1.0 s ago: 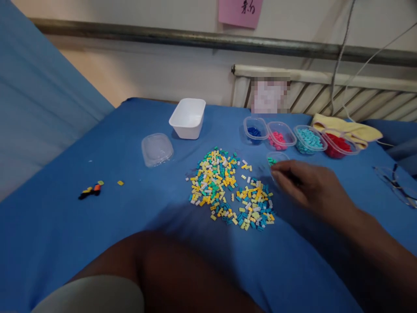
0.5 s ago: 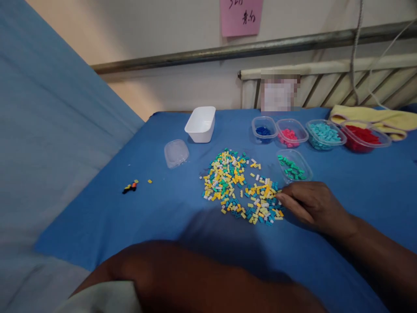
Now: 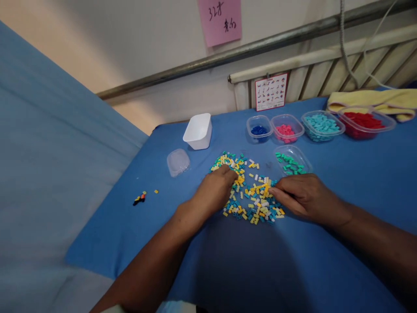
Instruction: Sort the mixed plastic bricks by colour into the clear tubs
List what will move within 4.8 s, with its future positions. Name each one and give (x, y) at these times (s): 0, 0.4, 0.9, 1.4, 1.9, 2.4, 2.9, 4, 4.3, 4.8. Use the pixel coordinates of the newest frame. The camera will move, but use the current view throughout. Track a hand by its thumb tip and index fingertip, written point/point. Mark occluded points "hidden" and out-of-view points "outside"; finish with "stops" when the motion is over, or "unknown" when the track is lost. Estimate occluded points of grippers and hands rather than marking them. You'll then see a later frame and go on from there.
pile of mixed plastic bricks: (246, 189) (248, 190) (248, 193) (236, 178) (242, 188) (244, 188) (241, 183) (250, 185) (248, 189) (248, 189)
left hand: (232, 180)/(236, 183) (240, 179)/(236, 161) (253, 171)/(246, 153) (279, 206)/(269, 175) (230, 174)/(234, 173) (231, 188)/(237, 188) (234, 190)/(236, 193) (246, 188)/(246, 186) (261, 178)/(262, 178) (268, 152)/(275, 150)
right hand: (273, 192)/(282, 201) (272, 193)/(283, 202) (272, 193)/(283, 202) (274, 194)/(282, 201) (263, 221)/(255, 207) (267, 208)/(265, 207) (258, 222)/(245, 201) (266, 238)/(277, 233) (264, 234)/(281, 231) (265, 224)/(281, 225)

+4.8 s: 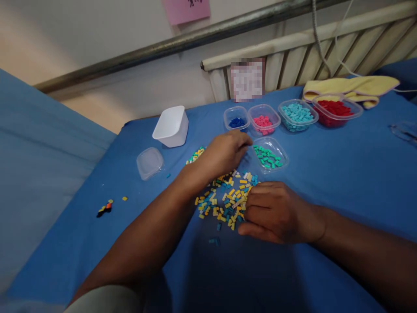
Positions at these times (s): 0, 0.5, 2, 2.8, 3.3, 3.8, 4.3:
left hand: (244, 149)/(252, 146) (218, 184)/(223, 188) (208, 183)/(215, 183) (211, 187)/(216, 187) (230, 174)/(236, 171) (238, 148)/(241, 148) (210, 179)/(212, 178)
right hand: (238, 230)/(257, 226) (243, 207)/(256, 214) (244, 206)/(258, 216) (242, 209)/(257, 216) (239, 209)/(256, 214) (245, 206)/(261, 215) (243, 208)/(259, 215)

